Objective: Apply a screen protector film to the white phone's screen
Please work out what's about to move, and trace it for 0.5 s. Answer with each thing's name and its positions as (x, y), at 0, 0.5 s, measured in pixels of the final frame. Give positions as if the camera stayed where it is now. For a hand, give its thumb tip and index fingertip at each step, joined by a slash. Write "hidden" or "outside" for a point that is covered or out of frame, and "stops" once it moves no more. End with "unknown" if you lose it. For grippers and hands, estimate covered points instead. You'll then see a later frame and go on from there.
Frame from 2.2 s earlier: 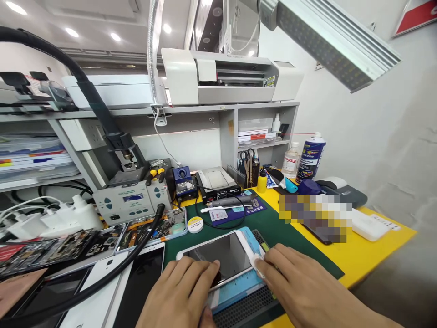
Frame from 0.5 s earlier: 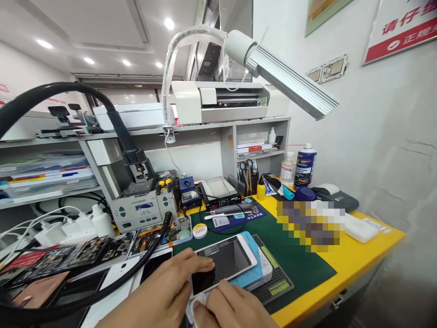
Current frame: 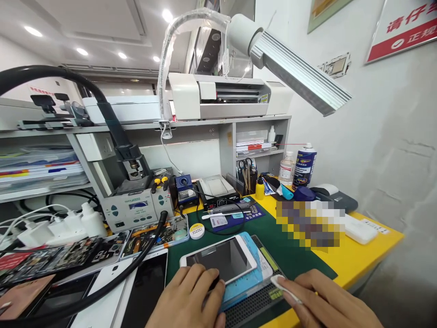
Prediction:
small white cleaning wipe: (244, 285) (291, 262)
left hand: (218, 302)/(224, 285) (237, 320)/(230, 286)

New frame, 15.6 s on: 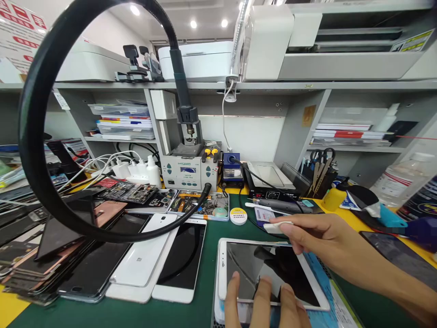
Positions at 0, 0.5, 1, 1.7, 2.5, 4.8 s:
small white cleaning wipe: (277, 227) (285, 209) (292, 204) (243, 209) (246, 215) (251, 211)
small yellow bottle with black nozzle: (333, 199) (333, 199) (333, 199) (333, 199) (333, 199) outside
right hand: (280, 228)/(270, 229) (288, 208)/(291, 231) (299, 197)/(307, 221) (243, 209)/(245, 211) (360, 202)/(358, 197) outside

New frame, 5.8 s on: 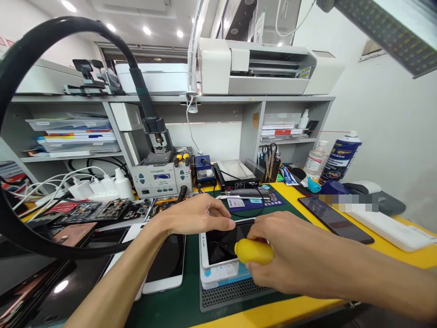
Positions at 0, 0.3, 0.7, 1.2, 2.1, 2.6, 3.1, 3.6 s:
small yellow bottle with black nozzle: (253, 251) (262, 249) (277, 245) (293, 218) (312, 188) (286, 179) stops
left hand: (239, 227)/(233, 224) (240, 227)/(234, 227) (240, 226)/(234, 228) (240, 226)/(234, 225) (242, 233)/(234, 223) (242, 242)/(232, 224) (235, 250)/(235, 228) (219, 252)/(224, 224)
right hand: (257, 262)/(272, 266) (270, 259)/(284, 265) (287, 256)/(299, 260) unknown

